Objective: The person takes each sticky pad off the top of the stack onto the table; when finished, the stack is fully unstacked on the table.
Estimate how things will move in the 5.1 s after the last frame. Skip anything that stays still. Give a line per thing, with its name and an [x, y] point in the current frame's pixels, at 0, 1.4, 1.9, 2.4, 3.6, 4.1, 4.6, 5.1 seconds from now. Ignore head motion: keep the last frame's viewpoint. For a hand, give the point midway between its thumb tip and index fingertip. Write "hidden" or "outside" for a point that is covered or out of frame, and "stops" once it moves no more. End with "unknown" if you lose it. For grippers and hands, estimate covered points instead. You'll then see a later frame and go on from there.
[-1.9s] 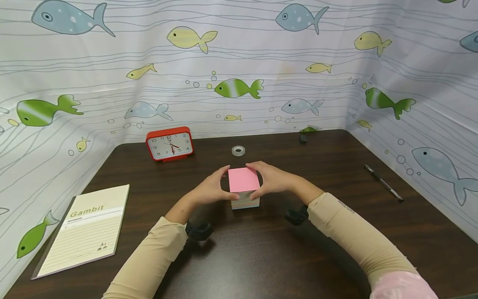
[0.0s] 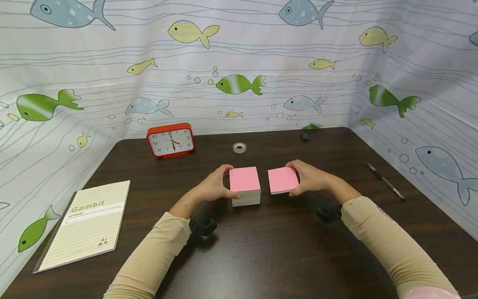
pink sticky note pad: [282, 180] [282, 191] stops
pink sticky note pad: [244, 179] [244, 179] [244, 179] [244, 179] [258, 179] [273, 176] [287, 179] [299, 180]
right hand: [284, 181] [259, 180] [243, 179] [243, 183] [259, 181] [272, 178] [287, 179] [300, 181]

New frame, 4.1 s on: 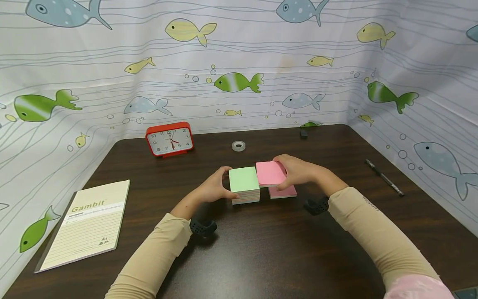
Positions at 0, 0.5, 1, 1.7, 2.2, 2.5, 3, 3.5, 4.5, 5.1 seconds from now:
pink sticky note pad: [271, 174] [285, 176] [298, 177] [307, 178] [309, 180] [309, 181] [308, 177] stops
right hand: [271, 176] [286, 177] [299, 178] [310, 179] [314, 181] [314, 182] [299, 176] [277, 175] [240, 178] [241, 182]

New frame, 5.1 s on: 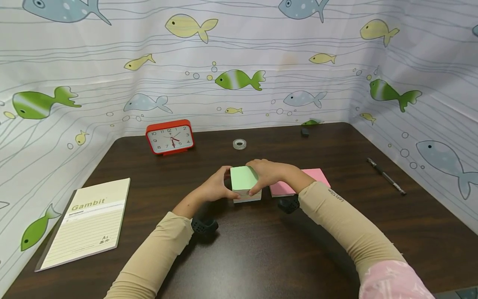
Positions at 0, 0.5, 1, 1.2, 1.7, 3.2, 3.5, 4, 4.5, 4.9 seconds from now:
green sticky note pad: [244, 179] [246, 178] [253, 178] [256, 178] [264, 178] [299, 174] [305, 173] [315, 172] [328, 173] [337, 172]
right hand: [243, 181] [245, 180] [251, 180] [254, 180] [263, 180] [299, 174] [306, 174] [316, 173] [329, 174] [338, 172]

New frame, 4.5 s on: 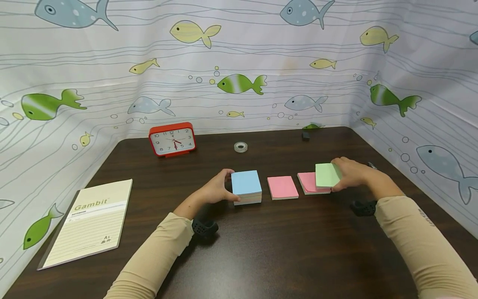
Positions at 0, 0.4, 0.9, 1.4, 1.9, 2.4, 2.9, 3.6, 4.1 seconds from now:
green sticky note pad: [327, 175] [336, 174] [344, 179] stops
blue sticky note pad: [246, 183] [246, 183] [246, 183] [246, 183] [246, 183] [246, 183] [246, 183] [246, 183] [257, 183]
right hand: [330, 177] [338, 175] [350, 179] [346, 175] [322, 171] [287, 175] [263, 183] [249, 184] [259, 186]

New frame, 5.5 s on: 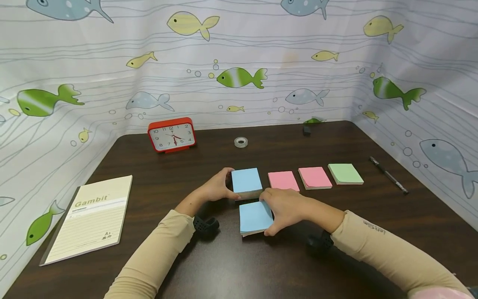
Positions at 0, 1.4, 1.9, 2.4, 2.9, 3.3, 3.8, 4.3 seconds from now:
blue sticky note pad: [246, 180] [246, 180] [246, 180] [246, 180] [244, 181] [247, 181] [253, 182] [260, 187]
right hand: [259, 218] [257, 182] [250, 174] [244, 180] [246, 183] [250, 182] [256, 184] [261, 188]

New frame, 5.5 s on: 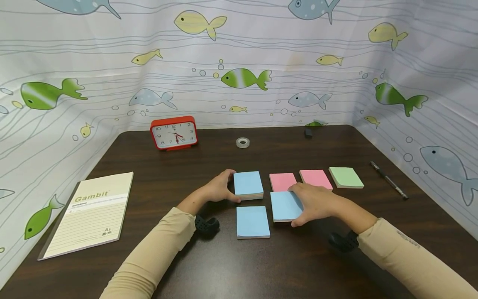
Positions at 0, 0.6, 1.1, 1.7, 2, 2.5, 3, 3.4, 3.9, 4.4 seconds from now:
blue sticky note pad: [286, 206] [292, 216] [294, 219] [296, 223] stops
right hand: [287, 209] [292, 219] [292, 217] [285, 211] [276, 201] [253, 187] [247, 188] stops

